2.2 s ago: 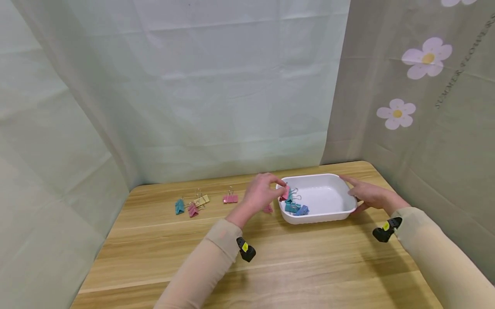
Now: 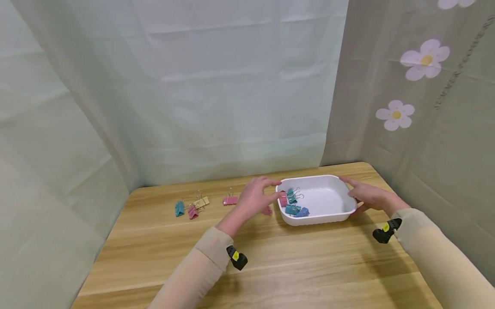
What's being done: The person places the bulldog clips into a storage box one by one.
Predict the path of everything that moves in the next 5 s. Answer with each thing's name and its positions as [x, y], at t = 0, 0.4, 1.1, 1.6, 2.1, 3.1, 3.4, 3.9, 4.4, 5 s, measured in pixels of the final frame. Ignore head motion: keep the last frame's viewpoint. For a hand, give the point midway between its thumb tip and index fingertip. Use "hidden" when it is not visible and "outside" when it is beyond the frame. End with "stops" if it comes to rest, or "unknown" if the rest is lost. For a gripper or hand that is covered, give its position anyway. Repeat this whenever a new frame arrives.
left hand: [275, 189] [266, 191] [254, 192] [246, 198] [235, 200] [210, 201] [205, 201] [193, 201] [184, 199] [177, 201]

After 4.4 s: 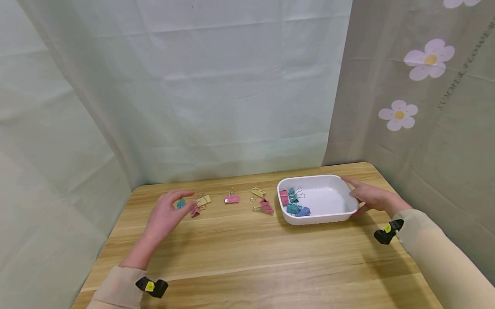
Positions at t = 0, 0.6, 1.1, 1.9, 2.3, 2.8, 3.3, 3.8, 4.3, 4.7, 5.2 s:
left hand: [185, 198] [179, 200] [174, 202] [173, 201] [173, 200] [173, 202] [174, 204] [173, 207] [173, 207] [168, 207] [164, 205]

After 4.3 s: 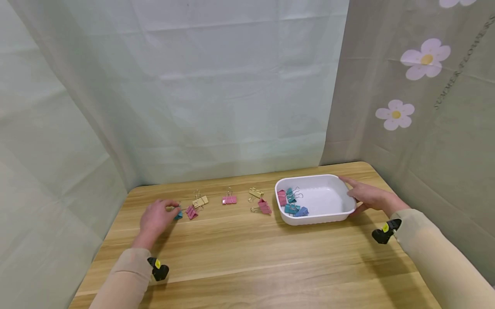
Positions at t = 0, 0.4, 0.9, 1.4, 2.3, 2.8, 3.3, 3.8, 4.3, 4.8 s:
teal bulldog clip: [179, 214] [175, 214] [172, 212] [176, 208] [180, 203] [184, 201] [190, 198] [198, 197] [203, 197] [209, 198]
left hand: [170, 208] [165, 208] [161, 206] [163, 202] [168, 197] [172, 196] [179, 195] [186, 193] [192, 193] [199, 193]

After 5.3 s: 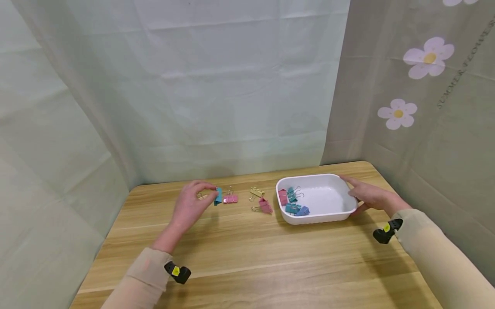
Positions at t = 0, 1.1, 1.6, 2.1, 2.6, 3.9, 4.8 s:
teal bulldog clip: [219, 196] [233, 195] [242, 195] [250, 194] [261, 194] [276, 195] [285, 195]
left hand: [208, 192] [224, 190] [233, 190] [242, 190] [252, 190] [269, 190] [277, 190]

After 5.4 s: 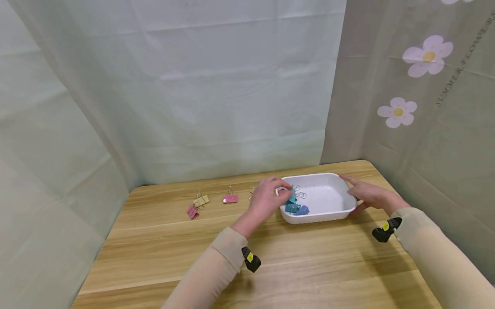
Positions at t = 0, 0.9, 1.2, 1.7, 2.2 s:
teal bulldog clip: [292, 197] [290, 207] stops
left hand: [285, 191] [274, 185] [271, 184] [265, 182] [256, 179]

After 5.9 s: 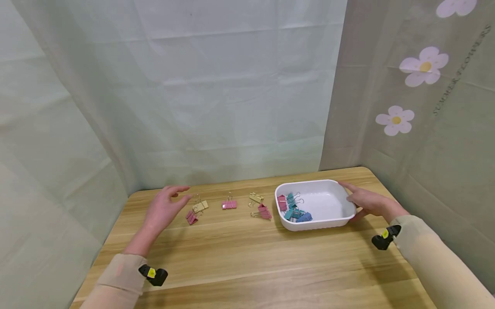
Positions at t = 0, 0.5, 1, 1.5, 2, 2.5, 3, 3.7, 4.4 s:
left hand: [180, 192] [179, 195] [179, 198] [182, 204] [184, 207] [184, 211] stops

